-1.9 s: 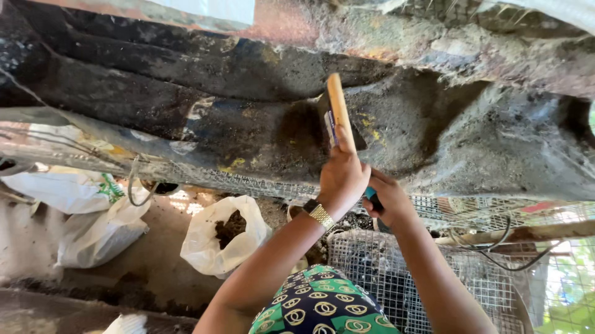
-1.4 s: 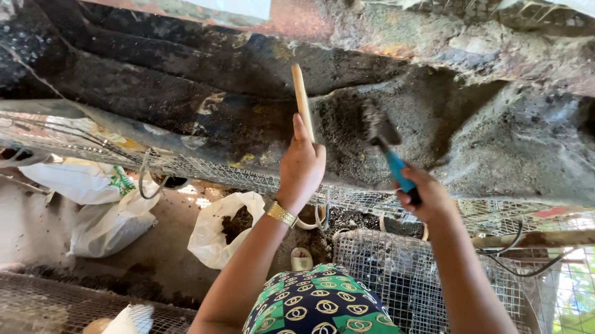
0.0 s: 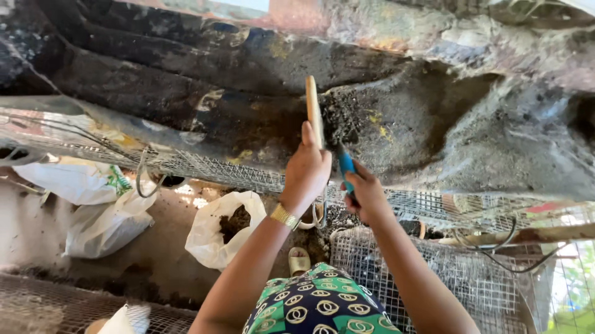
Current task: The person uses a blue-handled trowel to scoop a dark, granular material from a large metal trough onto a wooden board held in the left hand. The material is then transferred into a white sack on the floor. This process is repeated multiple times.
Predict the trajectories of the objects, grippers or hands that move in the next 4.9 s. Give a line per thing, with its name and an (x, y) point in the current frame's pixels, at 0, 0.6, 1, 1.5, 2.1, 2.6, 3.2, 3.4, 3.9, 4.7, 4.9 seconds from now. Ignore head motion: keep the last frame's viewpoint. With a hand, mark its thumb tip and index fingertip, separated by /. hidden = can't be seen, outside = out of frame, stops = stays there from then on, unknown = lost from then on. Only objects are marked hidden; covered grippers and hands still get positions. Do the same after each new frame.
blue-handled trowel: (342, 151) (341, 151) (261, 198) (236, 223) (232, 216) (369, 104) (389, 129) (404, 118) (373, 117) (392, 134) (418, 113)
metal scraper with wooden handle: (315, 115) (191, 198) (89, 304) outside (118, 327) (217, 209) (288, 171) stops
left hand: (326, 153)/(309, 124) (185, 231)/(164, 201) outside/(80, 310) outside outside (199, 247)/(205, 221) (288, 197)/(278, 171) (288, 199)/(274, 173) (287, 197)/(273, 173) stops
right hand: (347, 173)/(352, 162) (366, 175)/(358, 160) (301, 214)/(283, 196) (242, 230)/(242, 215) (243, 228)/(242, 214) (388, 151)/(397, 123) (415, 160)/(414, 137) (417, 155)/(421, 129) (393, 151)/(392, 126) (422, 154)/(411, 140) (436, 146)/(437, 129)

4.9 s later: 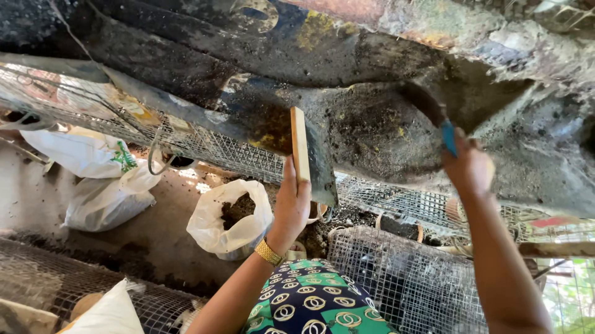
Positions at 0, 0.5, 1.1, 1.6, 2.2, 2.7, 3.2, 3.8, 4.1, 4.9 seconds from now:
blue-handled trowel: (437, 115) (423, 107) (385, 114) (375, 122) (385, 130) (371, 154) (410, 123) (347, 134) (345, 139) (320, 151)
metal scraper with wooden handle: (310, 155) (310, 152) (309, 152) (308, 152) (313, 147) (310, 146) (312, 143) (311, 127) (325, 118) (178, 188)
left hand: (305, 179)/(290, 155) (304, 182)/(291, 159) (306, 180)/(291, 155) (305, 182)/(292, 156) (309, 178)/(297, 153) (308, 178)/(294, 154) (312, 175)/(297, 151) (315, 165)/(301, 140) (329, 162)/(315, 131) (179, 227)/(153, 198)
right hand: (451, 149)/(455, 133) (429, 138)/(437, 123) (393, 148)/(394, 147) (379, 161)/(387, 149) (405, 176)/(409, 153) (370, 199)/(381, 187) (407, 163)/(417, 149) (343, 179)/(351, 165) (345, 176)/(350, 163) (336, 183)/(332, 170)

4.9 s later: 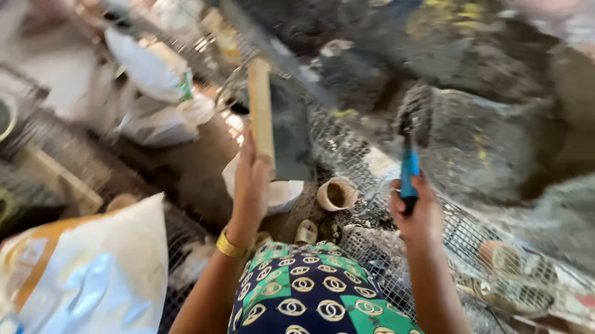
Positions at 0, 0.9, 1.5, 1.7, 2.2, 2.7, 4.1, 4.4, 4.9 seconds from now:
blue-handled trowel: (410, 141) (279, 158) (293, 205) (296, 206) (287, 168) (322, 122) (331, 21) outside (320, 41)
metal scraper with wooden handle: (278, 123) (185, 209) (184, 207) (196, 204) (191, 183) (197, 151) (85, 65) (88, 55) outside
left hand: (268, 160)/(251, 124) (178, 229)/(169, 215) (180, 227)/(169, 213) (190, 223)/(179, 212) (184, 202)/(183, 185) (177, 174)/(181, 155) (64, 88)/(73, 72) (64, 77)/(75, 61) (25, 18)/(34, 5)
right hand: (414, 178)/(413, 164) (287, 173)/(287, 158) (307, 206)/(296, 203) (313, 207)/(304, 205) (298, 178)/(301, 171) (360, 158)/(346, 141) (342, 46)/(352, 35) (273, 10)/(287, 2) (331, 68)/(344, 55)

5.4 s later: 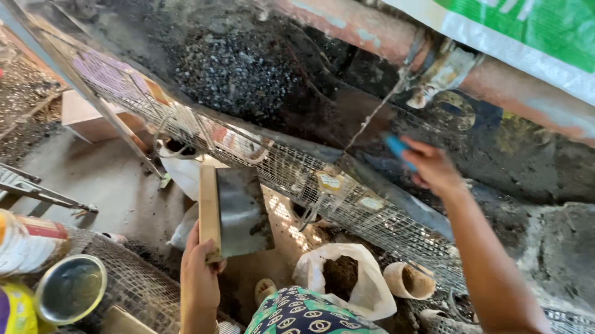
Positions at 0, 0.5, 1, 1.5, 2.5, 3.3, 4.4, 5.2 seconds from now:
blue-handled trowel: (377, 130) (409, 133) (422, 144) (320, 195) (240, 77) (250, 80) (223, 67) (228, 32)
metal scraper with wooden handle: (232, 212) (127, 220) (119, 219) (163, 194) (112, 141) (142, 99) (144, 62) (151, 70)
left hand: (210, 244)/(212, 216) (105, 258)/(108, 228) (97, 255)/(98, 229) (142, 224)/(145, 200) (84, 166)/(92, 154) (119, 116)/(129, 104) (159, 81)/(138, 72) (175, 90)/(151, 80)
right hand: (404, 155)/(404, 137) (416, 164)/(427, 147) (421, 191)/(412, 185) (326, 243)/(318, 226) (253, 105)/(260, 87) (272, 111)/(271, 88) (242, 94)/(241, 74) (250, 56)/(249, 38)

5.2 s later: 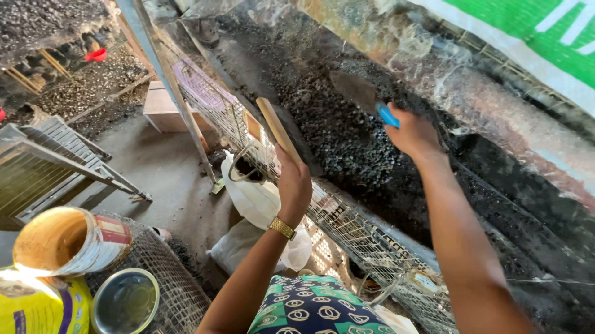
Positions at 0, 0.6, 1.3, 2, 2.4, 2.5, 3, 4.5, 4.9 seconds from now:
blue-handled trowel: (367, 100) (378, 87) (366, 137) (354, 148) (369, 152) (356, 161) (360, 159) (398, 174) (393, 157)
metal scraper with wooden handle: (283, 135) (286, 144) (286, 150) (285, 153) (285, 154) (285, 150) (289, 152) (291, 153) (294, 153)
left hand: (303, 163)/(278, 143) (309, 173)/(281, 153) (307, 178)/(278, 158) stops
right hand: (386, 133)/(388, 110) (390, 116)/(394, 96) (385, 179)/(383, 151) (375, 189)/(371, 160) (392, 202)/(387, 170) (379, 207)/(375, 177) (378, 204)/(379, 174) (403, 214)/(407, 190) (403, 199)/(407, 171)

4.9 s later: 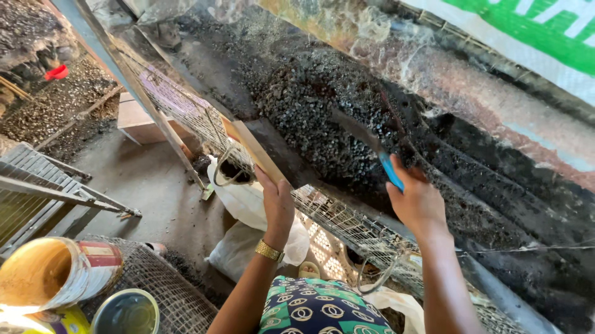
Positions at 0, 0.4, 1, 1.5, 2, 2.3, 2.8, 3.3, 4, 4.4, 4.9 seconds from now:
blue-handled trowel: (372, 144) (344, 141) (338, 112) (330, 108) (317, 107) (326, 117) (366, 109) (343, 120) (349, 149) (355, 155) (343, 144)
metal scraper with wooden handle: (271, 154) (267, 153) (264, 151) (260, 153) (255, 148) (259, 148) (259, 153) (260, 154) (260, 154) (262, 154) (263, 150)
left hand: (287, 177)/(257, 159) (287, 176)/(256, 160) (284, 173)/(252, 156) stops
right hand: (386, 185)/(387, 156) (359, 181)/(360, 153) (358, 146)/(358, 120) (354, 141)/(347, 115) (344, 147)/(336, 120) (355, 149)/(350, 122) (377, 135)/(379, 112) (364, 156)/(363, 128) (366, 190)/(364, 163) (372, 194)/(369, 166) (365, 185)/(362, 157)

